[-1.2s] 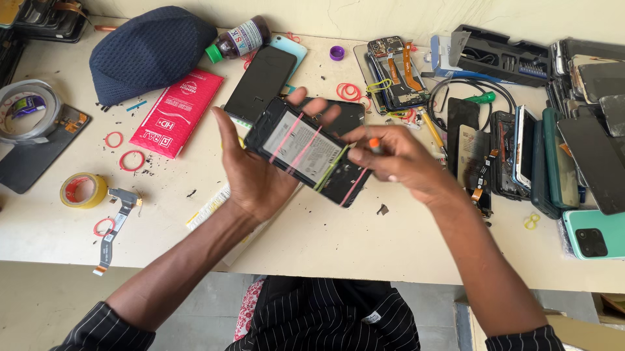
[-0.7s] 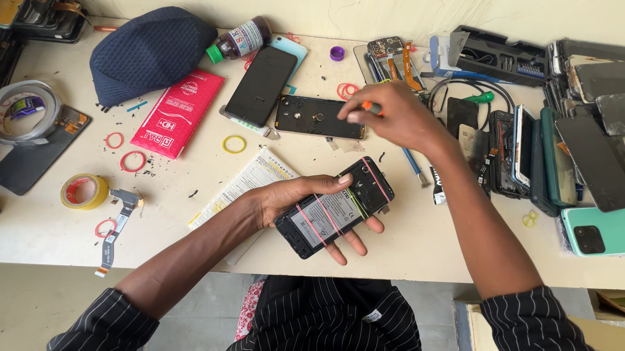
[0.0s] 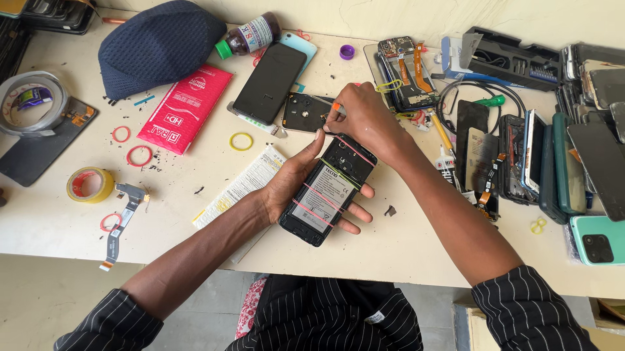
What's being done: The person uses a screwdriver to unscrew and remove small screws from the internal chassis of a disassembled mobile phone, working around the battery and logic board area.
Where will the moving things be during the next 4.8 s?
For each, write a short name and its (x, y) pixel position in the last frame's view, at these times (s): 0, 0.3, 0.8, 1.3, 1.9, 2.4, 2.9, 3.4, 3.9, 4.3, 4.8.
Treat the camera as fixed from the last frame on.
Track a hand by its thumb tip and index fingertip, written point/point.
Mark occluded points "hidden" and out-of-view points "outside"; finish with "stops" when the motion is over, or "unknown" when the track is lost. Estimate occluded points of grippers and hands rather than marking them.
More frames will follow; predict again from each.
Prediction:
opened black phone with rubber bands: (328, 190) (329, 191) (325, 179) (322, 172) (321, 182) (321, 182) (322, 174) stops
orange-handled screwdriver: (339, 108) (338, 109) (368, 105) (374, 137) (385, 128) (379, 139) (367, 146) (365, 151) (373, 123) (377, 138) (373, 141)
left hand: (316, 130)/(366, 161) (320, 133)/(368, 164) (335, 155)/(358, 149) (331, 142)/(343, 142) (340, 155)/(347, 144) (339, 159)/(345, 144) (332, 164)/(338, 140) (336, 169)/(334, 139) (337, 148)/(333, 137) (337, 150)/(330, 138) (335, 149)/(328, 137)
right hand: (326, 126)/(336, 116) (330, 127)/(337, 123) (352, 110)/(362, 109) (353, 138)/(354, 134) (361, 130)/(363, 129) (352, 139)/(357, 133) (344, 145)/(343, 141) (343, 146)/(340, 139) (367, 132)/(355, 104) (372, 144)/(361, 137) (366, 149)/(357, 142)

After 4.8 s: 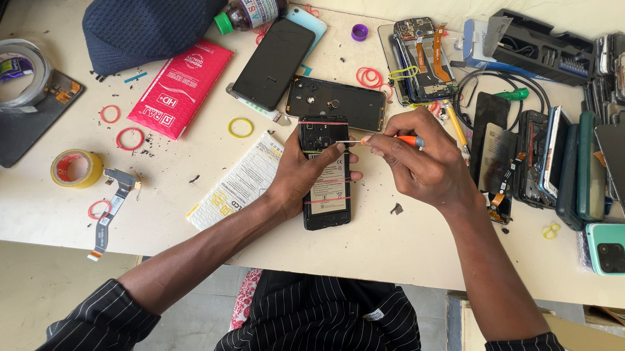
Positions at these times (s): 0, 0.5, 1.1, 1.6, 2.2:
orange-handled screwdriver: (385, 141) (374, 129) (357, 135) (354, 135) (396, 131)
right hand: (377, 148)/(368, 142) (360, 127)/(361, 98) (362, 122)/(364, 101) (360, 132)/(362, 103) (392, 133)/(385, 116)

